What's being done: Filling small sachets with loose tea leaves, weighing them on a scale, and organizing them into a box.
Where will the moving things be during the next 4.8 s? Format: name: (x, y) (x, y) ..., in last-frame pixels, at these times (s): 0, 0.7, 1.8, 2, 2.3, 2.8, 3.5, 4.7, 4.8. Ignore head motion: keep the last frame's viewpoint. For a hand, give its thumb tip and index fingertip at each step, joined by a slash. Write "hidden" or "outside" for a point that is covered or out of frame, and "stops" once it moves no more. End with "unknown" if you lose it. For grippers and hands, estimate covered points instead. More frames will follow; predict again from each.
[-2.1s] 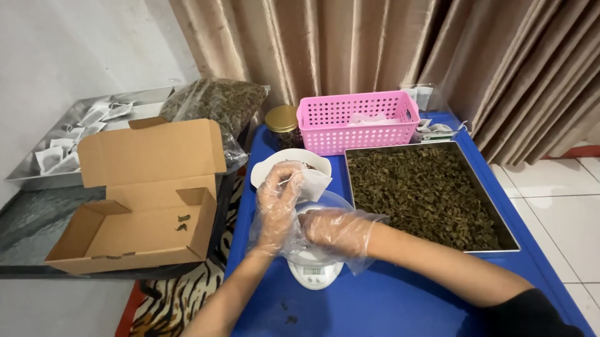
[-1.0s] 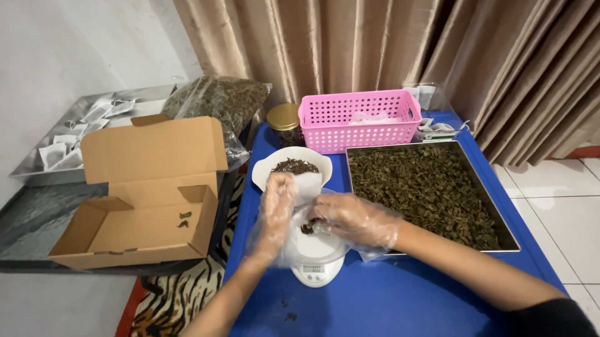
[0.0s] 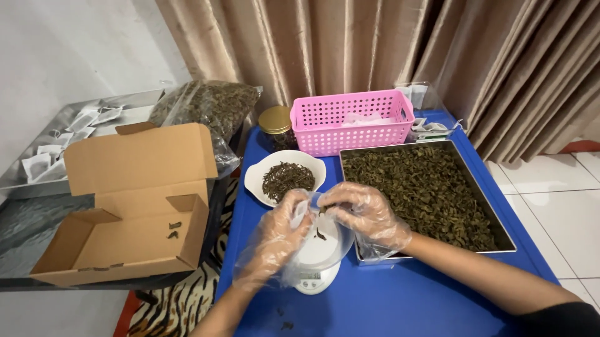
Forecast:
white tea sachet: (302, 214) (311, 224) (312, 224) (312, 225) (312, 224) (312, 224) (311, 227) (312, 213) (310, 213)
small portion of dried tea leaves: (323, 209) (325, 212) (315, 220) (314, 221) (315, 219) (317, 220) (317, 223) hidden hidden
left hand: (319, 217)/(315, 204) (324, 231)/(319, 218) (326, 229)/(324, 212) (325, 229)/(323, 212) (323, 230)/(324, 212) (326, 229)/(319, 217) (322, 238)/(316, 210) (329, 226)/(326, 200) (328, 219)/(320, 196)
right hand: (329, 213)/(322, 205) (332, 219)/(324, 205) (328, 223)/(323, 207) (328, 224)/(320, 213) (325, 225)/(321, 215) (327, 224)/(325, 213) (326, 228)/(324, 222) (325, 213)/(324, 205) (328, 214)/(322, 208)

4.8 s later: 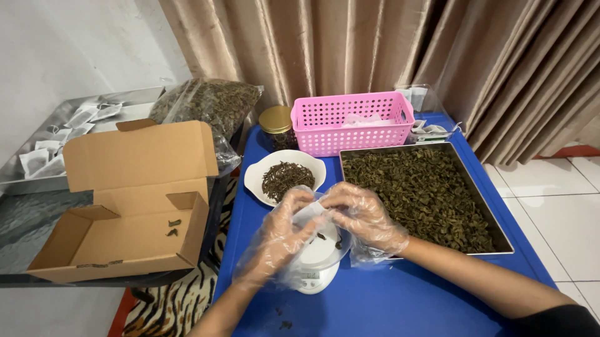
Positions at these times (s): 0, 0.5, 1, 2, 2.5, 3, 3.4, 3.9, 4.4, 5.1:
white tea sachet: (309, 213) (313, 214) (313, 216) (297, 198) (298, 199) (298, 200) (300, 196) (301, 196) (312, 204) (318, 208)
left hand: (328, 220)/(320, 197) (315, 212)/(316, 208) (315, 213)/(317, 213) (292, 194)/(290, 193) (291, 195)/(289, 195) (291, 195)/(290, 194) (294, 196)/(290, 196) (293, 197)/(289, 194) (304, 204)/(303, 202) (307, 208)/(305, 204)
right hand: (327, 214)/(321, 209) (327, 219)/(320, 214) (327, 223)/(321, 224) (298, 239)/(295, 243) (334, 242)/(321, 232) (315, 234)/(311, 237) (318, 234)/(306, 231) (318, 231)/(302, 233) (327, 195)/(320, 188) (326, 198)/(317, 191)

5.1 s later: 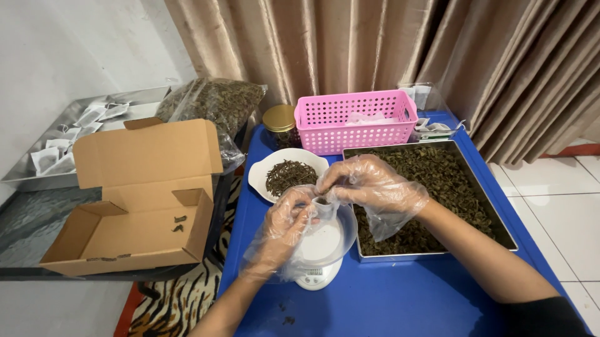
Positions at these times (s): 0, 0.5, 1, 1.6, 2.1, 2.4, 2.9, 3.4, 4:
left hand: (312, 206)/(311, 202) (315, 205)/(312, 203) (313, 204)/(310, 204) (316, 206)/(310, 204) (310, 204)/(309, 202) (311, 203)/(307, 204) (323, 216)/(325, 202) (320, 216)/(319, 216) (326, 221)/(321, 216)
right hand: (332, 196)/(323, 189) (333, 198)/(323, 193) (334, 194)/(324, 188) (327, 198)/(319, 195) (317, 199)/(311, 195) (329, 206)/(323, 198) (333, 208)/(332, 210) (332, 206)/(330, 209) (334, 204)/(331, 202)

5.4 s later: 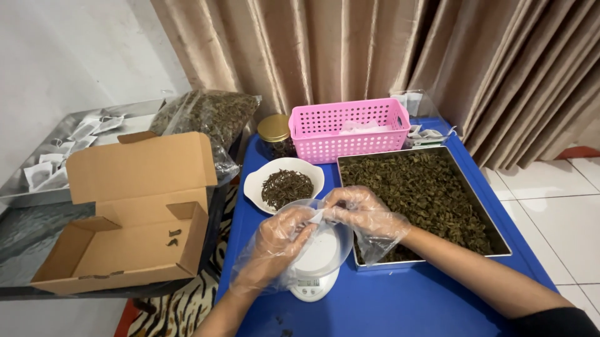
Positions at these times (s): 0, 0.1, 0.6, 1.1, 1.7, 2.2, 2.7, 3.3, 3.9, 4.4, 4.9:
white tea sachet: (317, 216) (317, 217) (318, 217) (321, 221) (319, 223) (318, 221) (324, 207) (422, 99) hidden hidden hidden
left hand: (314, 230)/(318, 220) (314, 231)/(319, 220) (311, 226)/(314, 221) (314, 233)/(315, 230) (315, 230)/(316, 213) (320, 232)/(321, 206) (315, 230)/(300, 191) (305, 224)/(301, 191) (306, 222)/(304, 191) (305, 222)/(307, 194) (302, 220)/(306, 196)
right hand: (328, 216)/(328, 215) (327, 218)/(327, 217) (326, 217)/(324, 216) (324, 226)/(322, 222) (324, 227)/(322, 224) (323, 227)/(321, 220) (330, 206)/(327, 201) (418, 94)/(427, 98) (396, 119)/(403, 114) (402, 115)/(404, 127) (406, 118)/(405, 112)

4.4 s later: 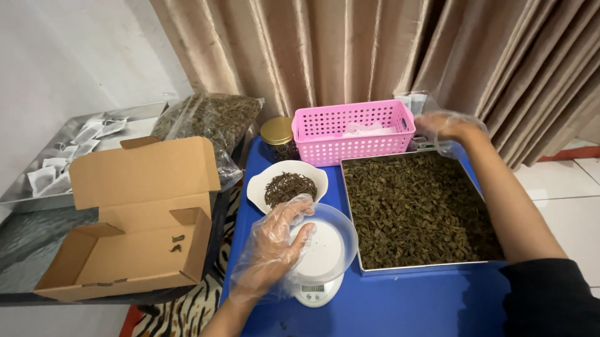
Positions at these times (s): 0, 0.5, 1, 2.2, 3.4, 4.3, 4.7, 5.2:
left hand: (311, 230)/(312, 202) (308, 228)/(311, 204) (309, 228)/(311, 205) (310, 229)/(315, 212) (307, 230)/(314, 218) (310, 230)/(316, 218) stops
right hand: (408, 118)/(410, 130) (412, 120)/(411, 114) (411, 122)/(419, 130) (430, 112)/(418, 111) (402, 120)/(412, 119) (426, 107)/(423, 102) (412, 113)/(409, 109) (414, 125)/(412, 126)

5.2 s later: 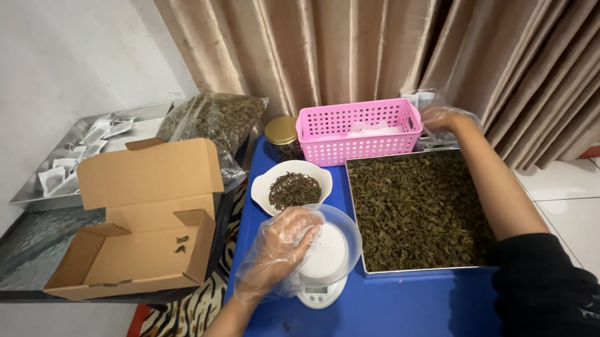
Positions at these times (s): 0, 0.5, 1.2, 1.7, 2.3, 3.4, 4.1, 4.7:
pinch of dried tea leaves: hidden hidden hidden hidden hidden hidden (342, 246) (329, 255)
left hand: (315, 235)/(323, 224) (317, 239)/(324, 227) (317, 242)/(325, 227) (319, 243)/(326, 225) (392, 250)/(404, 232) (403, 227)/(413, 220) (339, 244)/(349, 235) (321, 255)/(330, 243)
right hand: (421, 126)/(418, 127) (442, 126)/(435, 133) (409, 154)/(396, 156) (392, 242)/(375, 224) (426, 203)/(419, 200) (432, 202)/(425, 201) (427, 209)/(418, 208) (427, 213)/(418, 210)

